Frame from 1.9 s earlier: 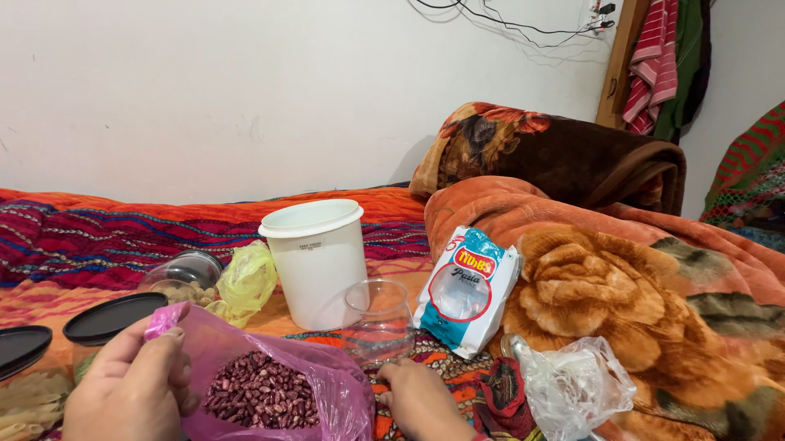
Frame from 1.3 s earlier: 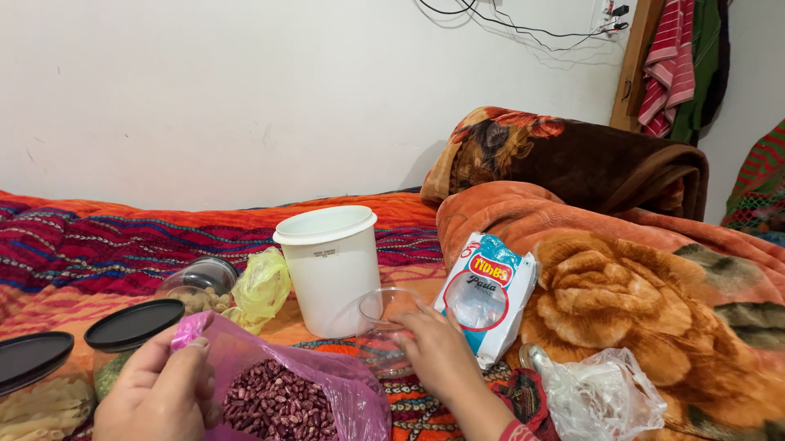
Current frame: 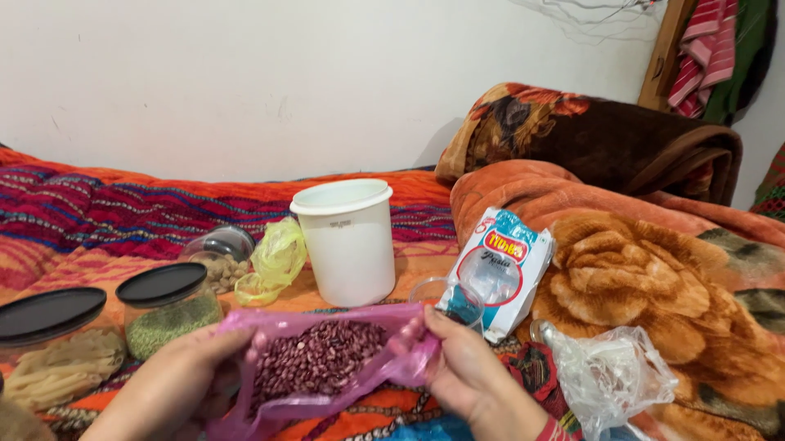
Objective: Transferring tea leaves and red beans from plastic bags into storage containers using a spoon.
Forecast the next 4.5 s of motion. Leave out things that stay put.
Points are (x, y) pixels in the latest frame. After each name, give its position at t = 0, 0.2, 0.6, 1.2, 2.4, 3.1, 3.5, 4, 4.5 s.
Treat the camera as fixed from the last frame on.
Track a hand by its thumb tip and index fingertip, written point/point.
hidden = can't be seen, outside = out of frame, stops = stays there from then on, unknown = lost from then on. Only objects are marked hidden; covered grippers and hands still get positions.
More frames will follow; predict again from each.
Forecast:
pink plastic bag of red beans: (321, 365) (327, 380) (313, 389) (313, 383) (322, 400) (323, 400) (327, 408) stops
metal spoon: (579, 374) (579, 374) (579, 374) (579, 374) (579, 374) (546, 352) (539, 292) (372, 368) (362, 352)
crumpled clear plastic bag: (610, 375) (610, 375) (610, 375) (610, 375) (610, 375) (605, 365) (640, 315) (649, 384) (649, 384)
left hand: (254, 330)/(253, 354) (243, 330)/(226, 349) (225, 342)/(185, 327) (243, 368)/(242, 388) (250, 335)/(240, 345) (271, 342)/(242, 330) (281, 338)/(263, 310) (368, 361)/(367, 339) (289, 335)/(286, 358)
right hand: (425, 311)/(418, 319) (410, 313)/(410, 331) (404, 344)/(392, 335) (382, 372)/(395, 374) (394, 357)/(387, 353) (519, 344)/(546, 327) (536, 279)/(529, 265) (394, 354)/(379, 330) (426, 325)/(396, 321)

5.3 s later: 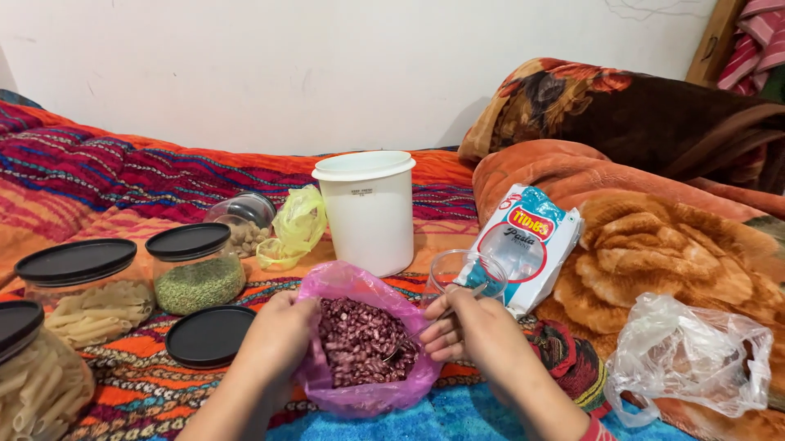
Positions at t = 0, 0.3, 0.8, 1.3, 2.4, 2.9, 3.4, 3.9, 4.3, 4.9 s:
metal spoon: (429, 323) (441, 309) (437, 309) (433, 297) (508, 257) (430, 317) (416, 312) (453, 281) (521, 260) (538, 292)
left hand: (316, 300)/(314, 311) (318, 286)/(321, 304) (314, 287)/(315, 289) (307, 279)/(313, 272) (307, 281)/(313, 275) (316, 281)/(308, 274) (313, 285)/(302, 278) stops
right hand: (451, 291)/(426, 320) (469, 282)/(441, 303) (469, 285)/(447, 300) (498, 266)/(472, 278) (550, 234)/(528, 249) (446, 281)/(431, 303) (475, 274)/(447, 291) (525, 254)/(496, 270) (547, 244)/(528, 259) (580, 239)/(551, 272)

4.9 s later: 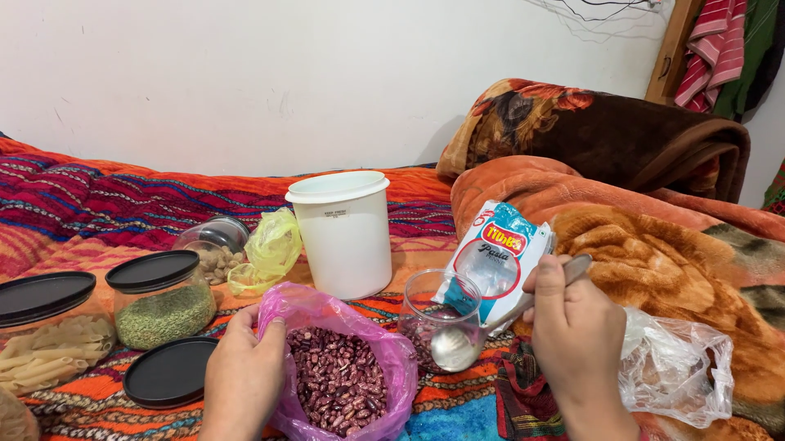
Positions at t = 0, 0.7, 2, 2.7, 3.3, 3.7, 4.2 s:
metal spoon: (505, 318) (467, 320) (389, 347) (440, 308) (477, 292) (429, 340) (367, 372)
right hand: (545, 262)/(520, 294) (501, 270)/(489, 305) (434, 306)/(417, 331) (506, 272)/(478, 295) (492, 285)/(484, 285) (459, 300)/(454, 314) (394, 349)/(379, 364)

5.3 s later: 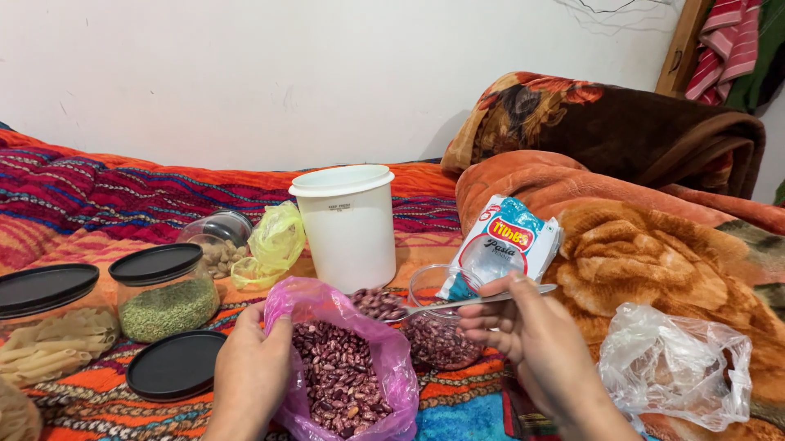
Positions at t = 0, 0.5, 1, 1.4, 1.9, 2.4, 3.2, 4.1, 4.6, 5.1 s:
pink plastic bag of red beans: (340, 367) (339, 367) (338, 367) (334, 363) (333, 372) (333, 372) (328, 373) stops
metal spoon: (446, 304) (500, 293) (422, 348) (379, 369) (367, 359) (403, 328) (499, 290) (354, 371) (376, 346) (394, 334)
left hand: (282, 316)/(282, 310) (282, 315)/(280, 309) (286, 314)/(280, 308) (284, 315)/(275, 309) (290, 311)/(260, 307) (272, 328)/(257, 318) (277, 328)/(259, 322) (277, 328)/(267, 320) (261, 326)/(256, 324) (262, 325)/(255, 324)
right hand: (515, 274)/(482, 295) (551, 266)/(533, 281) (482, 287)/(470, 316) (373, 365)/(385, 365) (401, 338)/(376, 347) (461, 299)/(435, 315) (554, 263)/(525, 284) (357, 371)/(363, 377) (407, 327)/(398, 343) (439, 306)/(422, 326)

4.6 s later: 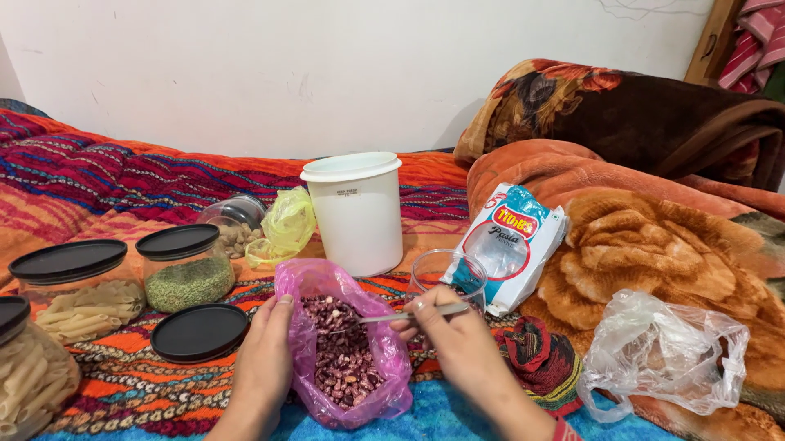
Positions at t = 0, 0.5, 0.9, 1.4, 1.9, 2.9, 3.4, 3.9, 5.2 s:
metal spoon: (386, 318) (403, 308) (430, 289) (496, 274) (485, 275) (386, 344) (399, 319) (405, 317) (489, 274)
left hand: (284, 295)/(278, 296) (284, 295)/(278, 296) (285, 295)/(276, 297) (284, 294)/(278, 296) (297, 292)/(294, 296) (296, 300)/(296, 300) (294, 295)/(283, 297) stops
right hand: (416, 302)/(407, 317) (446, 284)/(430, 302) (477, 270)/(459, 286) (540, 251)/(518, 270) (531, 247)/(505, 272) (395, 327)/(397, 348) (434, 303)/(420, 316) (451, 296)/(434, 312) (544, 252)/(508, 270)

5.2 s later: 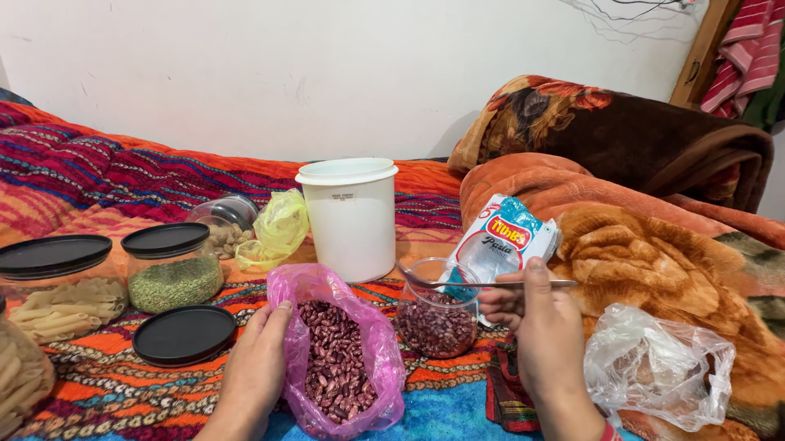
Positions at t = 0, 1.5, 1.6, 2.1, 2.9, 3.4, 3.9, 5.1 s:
metal spoon: (481, 284) (395, 327) (398, 323) (436, 301) (494, 287) (473, 288) (383, 325) (415, 311)
right hand: (536, 264)/(500, 281) (442, 297)/(421, 319) (448, 296)/(427, 317) (492, 279)/(466, 295) (538, 267)/(516, 283) (491, 276)/(481, 286) (398, 328)/(390, 329) (463, 286)/(440, 303)

